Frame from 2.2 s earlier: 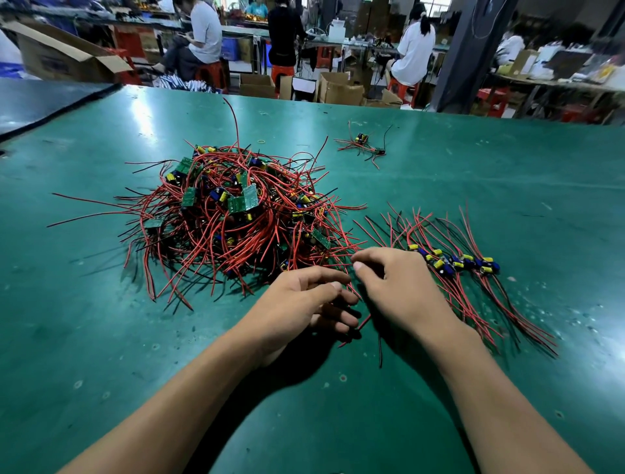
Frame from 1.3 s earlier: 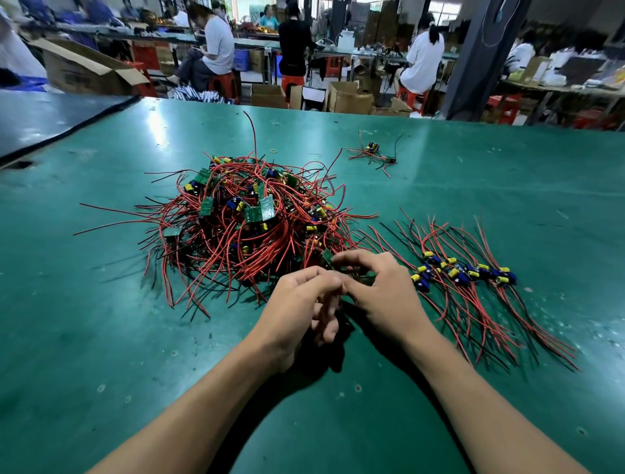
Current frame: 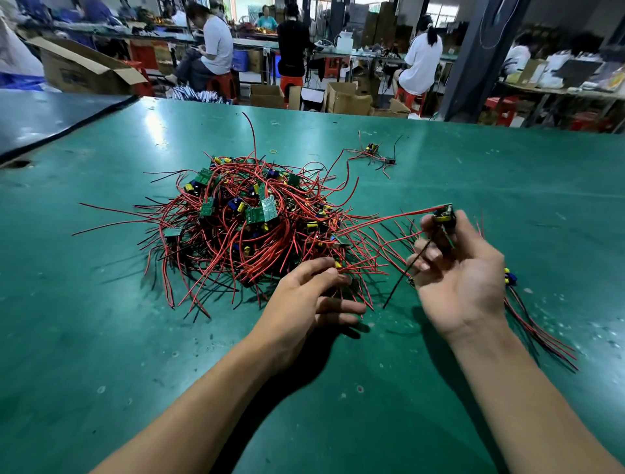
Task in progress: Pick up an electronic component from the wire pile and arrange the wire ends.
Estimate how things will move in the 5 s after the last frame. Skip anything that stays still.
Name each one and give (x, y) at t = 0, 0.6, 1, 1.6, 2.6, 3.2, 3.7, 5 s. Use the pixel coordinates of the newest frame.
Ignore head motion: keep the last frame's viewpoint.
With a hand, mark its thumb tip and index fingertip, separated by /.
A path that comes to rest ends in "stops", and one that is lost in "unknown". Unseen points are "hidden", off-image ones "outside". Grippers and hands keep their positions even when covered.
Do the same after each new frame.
small circuit board with red and black wires: (444, 218) (355, 255) (349, 277) (351, 293) (361, 316) (350, 321) (350, 325) (348, 331)
left hand: (336, 269)/(339, 263) (348, 280)/(351, 265) (344, 266)/(357, 268) (352, 274)/(366, 284) (361, 303)/(374, 304) (360, 293)/(371, 309) (366, 298)/(373, 318) (369, 307)/(374, 323)
right hand: (449, 212)/(439, 216) (362, 240)/(349, 266) (354, 249)/(355, 271) (357, 258)/(346, 260) (370, 249)/(375, 271) (349, 272)/(332, 292) (372, 240)/(362, 261) (397, 236)/(405, 259)

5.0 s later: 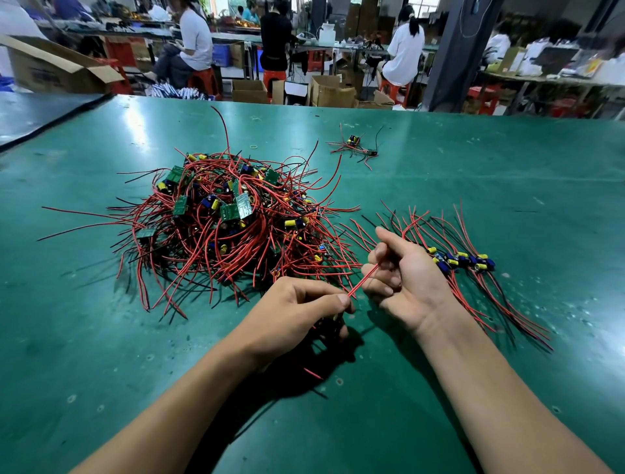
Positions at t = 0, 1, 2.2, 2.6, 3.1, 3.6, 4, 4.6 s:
small circuit board with red and black wires: (328, 324) (326, 322) (336, 268) (311, 253) (331, 233) (328, 284) (323, 276) (350, 318)
left hand: (347, 299)/(352, 315) (344, 294)/(350, 311) (323, 249)/(332, 247) (299, 235)/(305, 239) (297, 259)/(304, 241) (333, 268)/(334, 277) (318, 267)/(328, 270) (351, 307)/(347, 299)
right hand: (374, 228)/(383, 250) (377, 222)/(360, 230) (331, 257)/(338, 255) (301, 282)/(324, 269) (330, 248)/(329, 252) (326, 266)/(330, 313) (331, 274)/(308, 253) (336, 256)/(339, 257)

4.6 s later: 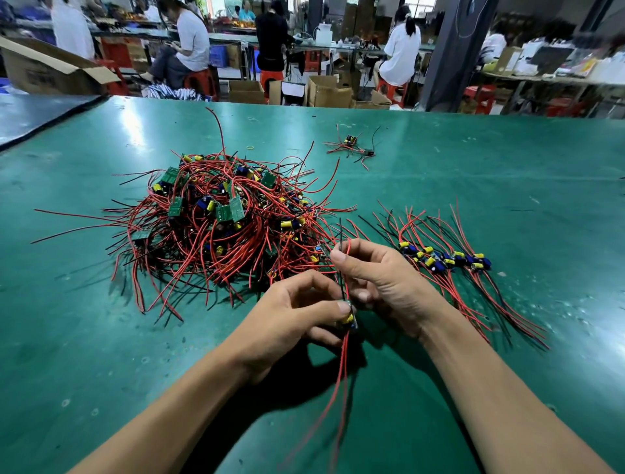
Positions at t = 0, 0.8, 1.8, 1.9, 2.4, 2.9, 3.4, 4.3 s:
small circuit board with red and black wires: (347, 319) (321, 321) (311, 319) (310, 318) (318, 331) (315, 333) (310, 325) (319, 329)
left hand: (347, 307)/(344, 300) (339, 293)/(337, 300) (331, 284)/(338, 294) (329, 284)/(337, 294) (342, 299)/(346, 316) (340, 295)/(344, 311) (331, 285)/(335, 298) (339, 291)/(345, 309)
right hand: (333, 256)/(335, 257) (322, 268)/(326, 267) (317, 253)/(313, 271) (311, 262)/(309, 276) (350, 235)/(354, 264) (368, 228)/(368, 251) (313, 260)/(310, 281) (333, 243)/(322, 270)

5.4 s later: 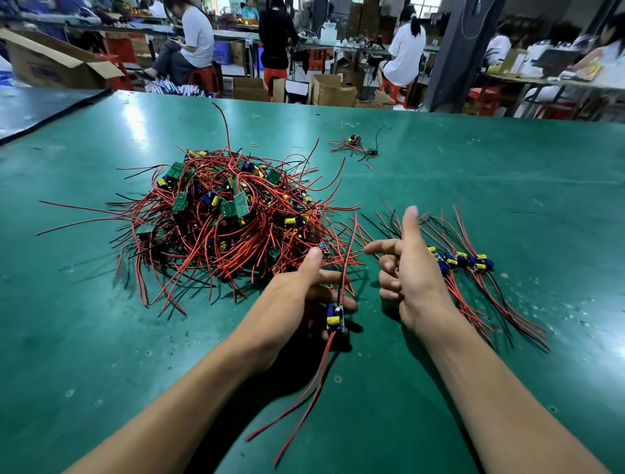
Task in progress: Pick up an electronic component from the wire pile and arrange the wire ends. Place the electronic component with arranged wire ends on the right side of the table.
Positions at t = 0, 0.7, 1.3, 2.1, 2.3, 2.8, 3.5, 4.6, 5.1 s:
small circuit board with red and black wires: (335, 319) (378, 262) (400, 258) stops
small circuit board with red and black wires: hidden hidden hidden (365, 245) (387, 227) (358, 266) (337, 264) (325, 268) (350, 296)
left hand: (322, 249)/(350, 282) (310, 252)/(321, 241) (319, 274)/(334, 273) (325, 280)/(330, 267) (326, 274)/(334, 269) (336, 259)/(346, 281) (337, 282)/(337, 264) (324, 282)/(320, 269) (344, 307)/(352, 290)
right hand: (403, 204)/(366, 249) (366, 254)/(384, 229) (327, 263)/(314, 252) (369, 230)/(371, 230) (400, 209)/(400, 207) (352, 247)/(344, 246) (383, 235)/(379, 249) (351, 245)/(343, 229) (334, 261)/(334, 266)

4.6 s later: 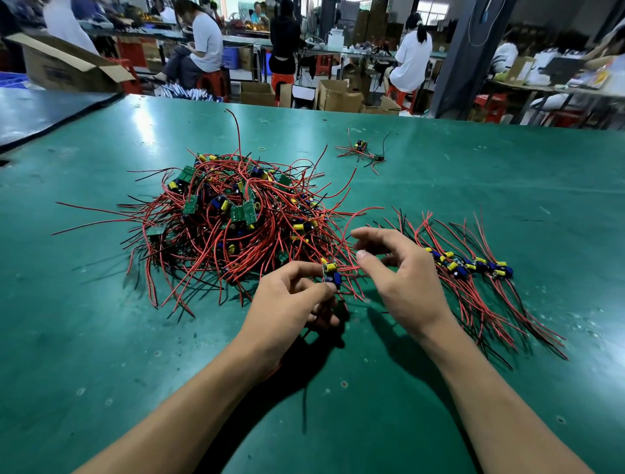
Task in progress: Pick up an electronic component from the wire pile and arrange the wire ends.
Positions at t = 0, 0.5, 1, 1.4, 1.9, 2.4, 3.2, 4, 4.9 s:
small circuit board with red and black wires: (331, 274) (356, 301) (347, 280) (343, 306) (340, 310) (334, 311) (333, 319) (327, 312) (334, 324)
left hand: (331, 287)/(326, 274) (350, 312)/(358, 295) (345, 295)/(350, 286) (350, 287)/(356, 284) (342, 283)/(350, 294) (340, 284)/(353, 288) (344, 290)/(348, 299) (339, 282)/(345, 294) (348, 292)/(349, 304)
right hand: (357, 251)/(350, 235) (341, 267)/(340, 272) (354, 251)/(353, 262) (340, 252)/(335, 271) (346, 239)/(344, 266) (329, 258)/(317, 275) (390, 221)/(372, 254) (342, 243)/(328, 265) (372, 227)/(350, 253)

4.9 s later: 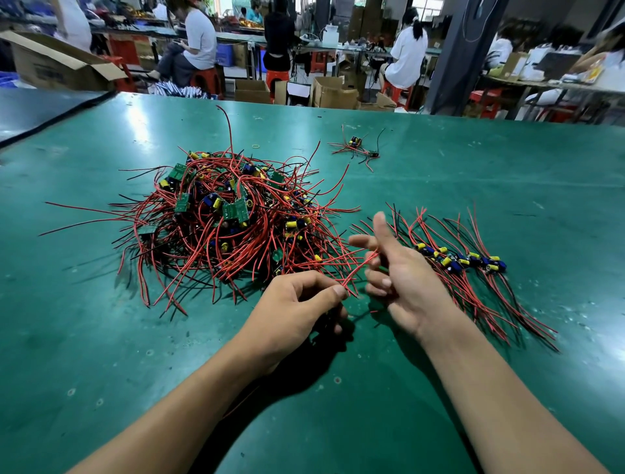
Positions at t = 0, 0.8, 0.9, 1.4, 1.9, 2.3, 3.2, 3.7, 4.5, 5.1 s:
small circuit board with red and black wires: (327, 320) (321, 315) (321, 315) (328, 313) (324, 280) (315, 249) (333, 276) (334, 291) (324, 311) (318, 305)
left hand: (341, 288)/(342, 299) (340, 287)/(342, 300) (339, 287)/(342, 300) (344, 292)/(347, 301) (317, 250)/(325, 253) (292, 230)/(297, 233) (331, 261)/(330, 263) (340, 295)/(346, 282) (337, 287)/(339, 294) (330, 279)/(338, 288)
right hand: (364, 222)/(343, 249) (369, 227)/(360, 249) (373, 224)/(363, 248) (390, 217)/(378, 248) (338, 233)/(330, 256) (309, 259)/(329, 276) (329, 251)/(331, 273) (337, 243)/(326, 265) (329, 246)/(333, 277) (324, 260)/(335, 275)

